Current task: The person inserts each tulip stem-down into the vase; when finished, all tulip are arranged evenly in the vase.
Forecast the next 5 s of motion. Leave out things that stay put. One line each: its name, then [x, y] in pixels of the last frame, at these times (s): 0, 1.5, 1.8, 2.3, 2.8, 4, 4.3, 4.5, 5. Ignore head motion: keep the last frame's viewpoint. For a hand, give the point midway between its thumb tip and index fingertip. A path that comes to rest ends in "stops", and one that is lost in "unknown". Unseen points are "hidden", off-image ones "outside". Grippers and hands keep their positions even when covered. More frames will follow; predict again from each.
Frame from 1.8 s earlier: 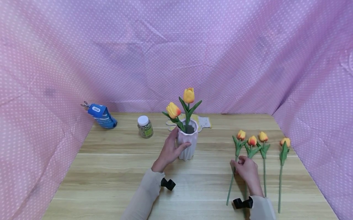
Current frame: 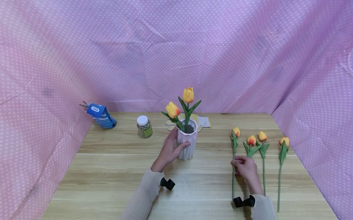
yellow-orange tulip with green stem: [234, 159] [235, 155] [237, 152] [241, 146] [246, 142] [259, 129] [260, 124] [260, 121] [258, 114]
right hand: [234, 161] [235, 154] [237, 152] [240, 146] [246, 144] [256, 129] [256, 124] [255, 121] [252, 114]

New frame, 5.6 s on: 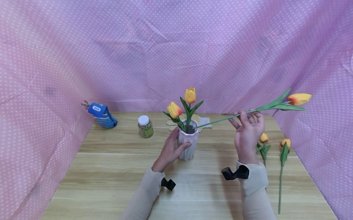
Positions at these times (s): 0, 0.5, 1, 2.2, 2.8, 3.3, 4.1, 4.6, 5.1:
yellow-orange tulip with green stem: [255, 111] [258, 110] [259, 109] [243, 110] [231, 102] [218, 99] [198, 106] [194, 113] [194, 113]
right hand: [246, 110] [245, 110] [240, 110] [223, 113] [215, 108] [205, 109] [193, 116] [196, 116] [208, 116]

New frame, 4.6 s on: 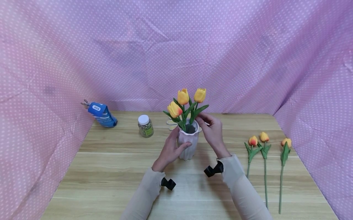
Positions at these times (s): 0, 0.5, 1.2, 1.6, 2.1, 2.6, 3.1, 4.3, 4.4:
right hand: [196, 115] [208, 116] [237, 116] [253, 124] [257, 142] [257, 153] [253, 159] [248, 166] [249, 167]

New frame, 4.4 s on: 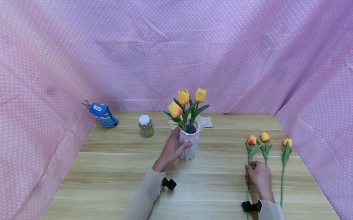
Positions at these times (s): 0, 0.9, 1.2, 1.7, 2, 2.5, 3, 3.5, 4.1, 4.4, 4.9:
yellow-red tulip with green stem: [249, 169] [250, 168] [250, 167] [252, 164] [253, 162] [256, 160] [258, 158] [262, 153] [267, 144] [268, 138] [267, 128]
right hand: [250, 167] [250, 165] [250, 164] [253, 162] [255, 161] [255, 160] [258, 158] [263, 152] [268, 143] [269, 137] [269, 127]

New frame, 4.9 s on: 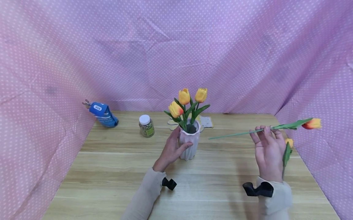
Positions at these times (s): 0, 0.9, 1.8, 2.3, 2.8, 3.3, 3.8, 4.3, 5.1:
yellow-red tulip with green stem: [269, 129] [260, 116] [250, 112] [236, 111] [225, 111] [209, 117] [204, 121] stops
right hand: [270, 128] [256, 115] [236, 113] [220, 113] [209, 116] [202, 121] [210, 126] [228, 130] [263, 141]

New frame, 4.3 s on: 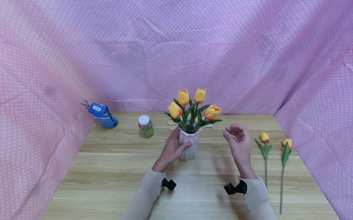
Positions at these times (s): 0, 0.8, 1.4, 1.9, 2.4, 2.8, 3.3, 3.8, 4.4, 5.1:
right hand: [228, 130] [262, 141] [270, 153] [267, 158] [269, 159] [270, 160] [272, 161] [270, 166] [269, 168] [266, 168]

